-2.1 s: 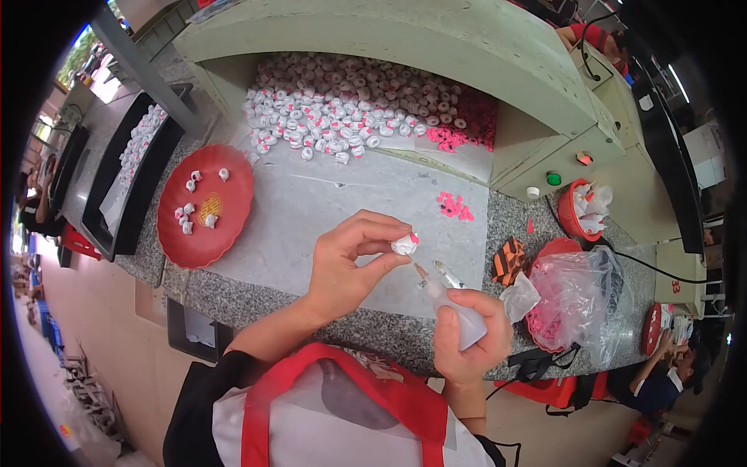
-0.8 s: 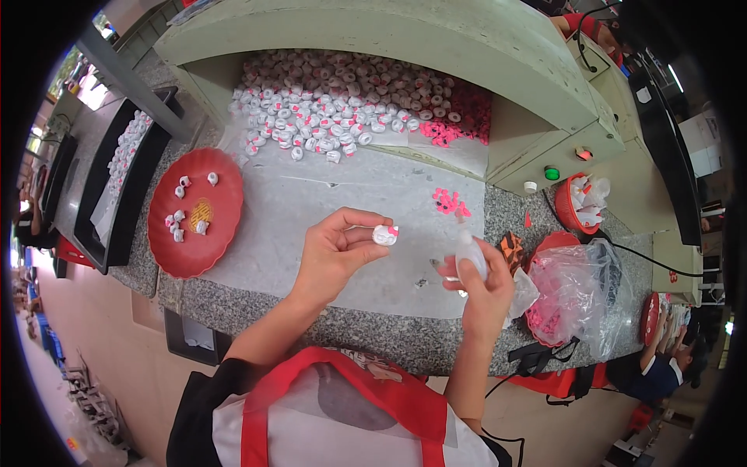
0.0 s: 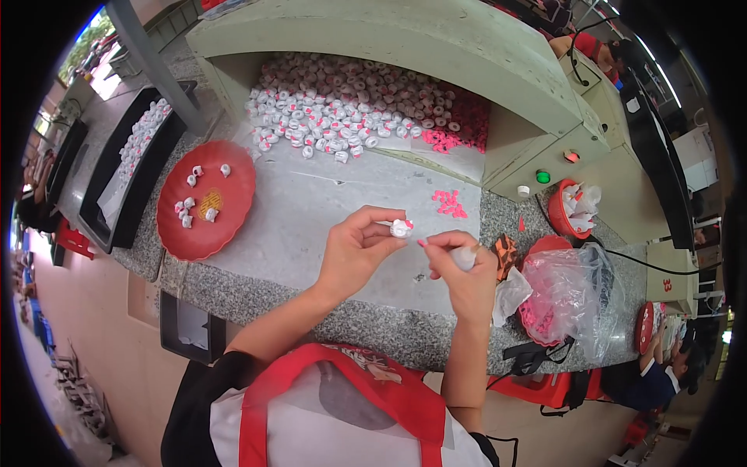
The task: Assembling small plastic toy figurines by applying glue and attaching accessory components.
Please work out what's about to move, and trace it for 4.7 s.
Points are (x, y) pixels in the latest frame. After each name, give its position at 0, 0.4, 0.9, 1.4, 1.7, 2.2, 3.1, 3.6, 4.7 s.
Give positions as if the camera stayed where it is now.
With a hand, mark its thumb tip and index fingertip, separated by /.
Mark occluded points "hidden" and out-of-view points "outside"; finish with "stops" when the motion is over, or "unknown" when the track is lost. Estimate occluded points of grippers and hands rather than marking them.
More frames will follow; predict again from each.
white toy figurine with pink bow: (402, 228) (412, 239) (416, 235) (411, 237) (398, 256) hidden hidden hidden hidden
white toy figurine: hidden hidden hidden hidden hidden hidden (409, 252) (408, 261) (430, 258)
translucent glue bottle: (463, 257) (457, 262) (452, 252) (446, 259) (440, 268) (397, 249) (444, 272) (443, 282) (517, 269)
left hand: (397, 243)/(399, 216) (402, 256)/(411, 226) (407, 243)/(420, 225) (398, 236)/(402, 218) (387, 263)/(392, 247) (250, 168)/(252, 157) (379, 231)/(401, 231) (405, 273)/(413, 248) (418, 255)/(430, 241)
right hand: (430, 246)/(433, 241) (422, 250)/(433, 240) (418, 248)/(425, 229) (414, 248)/(424, 230) (403, 261)/(409, 251) (367, 247)/(374, 238) (407, 268)/(415, 242) (411, 275)/(418, 256) (507, 248)/(517, 251)

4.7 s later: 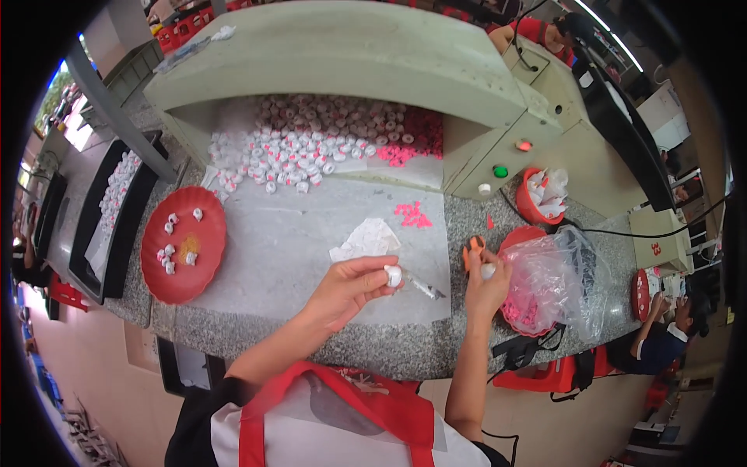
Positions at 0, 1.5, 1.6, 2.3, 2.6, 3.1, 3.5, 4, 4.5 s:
white toy figurine: (393, 276) (300, 255) (298, 255) (307, 251) (316, 245) (448, 271) (461, 248) (454, 254) (458, 262)
translucent glue bottle: (487, 271) (467, 285) stops
black craft knife: hidden hidden hidden hidden (663, 231) (553, 317) (543, 301) (479, 267) (479, 272)
left hand: (381, 275)/(393, 260) (290, 254)/(302, 244) (289, 253)/(301, 243) (297, 250)/(310, 241) (303, 237)/(318, 227) (435, 262)/(454, 244) (442, 229)/(460, 217) (442, 241)/(462, 231) (443, 240)/(462, 240)

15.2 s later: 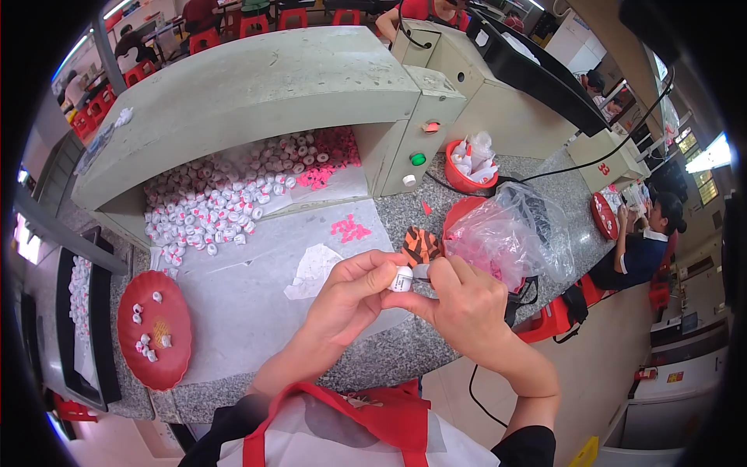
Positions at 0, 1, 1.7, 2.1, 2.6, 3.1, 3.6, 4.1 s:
white toy figurine: (402, 279) (403, 280) (403, 280) (350, 240) hidden hidden hidden hidden
white tissue: (312, 272) (312, 272) (312, 272) (315, 271) (319, 269) (356, 301) (267, 279) (268, 286)
black craft knife: (424, 280) (426, 283) (424, 295) (408, 332) (384, 335) (366, 327) (400, 317) (389, 304)
left hand: (382, 262)/(401, 258) (382, 262)/(402, 263) (385, 264)/(404, 262) (334, 229)/(349, 217) (307, 278)/(301, 271) (343, 298)/(349, 297) (250, 279)/(256, 276) (261, 283)/(266, 281)
right hand: (398, 296)/(441, 286) (398, 300)/(443, 289) (400, 302)/(443, 290) (407, 309)/(389, 304) (381, 319)/(366, 313) (363, 323)/(354, 321) (400, 309)/(391, 288) (390, 337)/(381, 283)

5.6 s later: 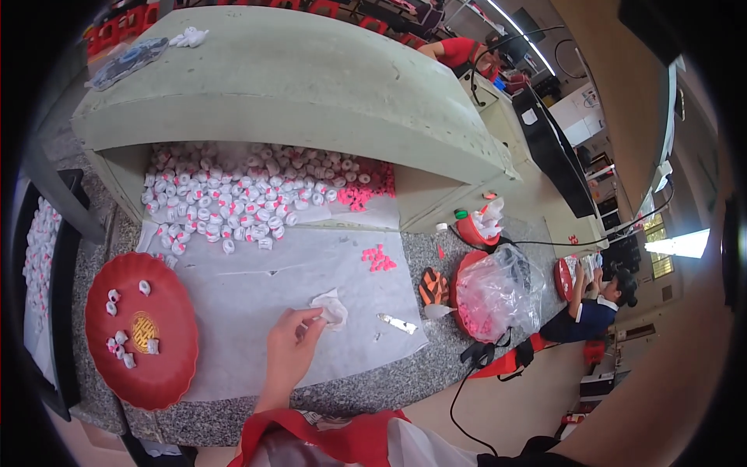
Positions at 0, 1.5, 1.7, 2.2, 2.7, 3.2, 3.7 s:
white toy figurine: hidden (441, 293) (441, 298) (447, 309) (448, 312) (440, 303) (444, 300)
white tissue: (330, 308) (346, 310) stops
thin metal blade: hidden (493, 296) (476, 308) (486, 279) hidden hidden hidden
left hand: (321, 323)/(319, 312) (435, 296)/(435, 276) (430, 295)/(436, 283) (441, 307)/(445, 293) (440, 311)/(446, 299) (431, 299)/(437, 288) (435, 296)/(439, 288)
right hand: (573, 49)/(554, 33) (494, 290)/(496, 284) (477, 312)/(476, 301) (483, 286)/(484, 277) (470, 287)/(470, 289) (470, 298)/(468, 298) (473, 298)/(469, 288)

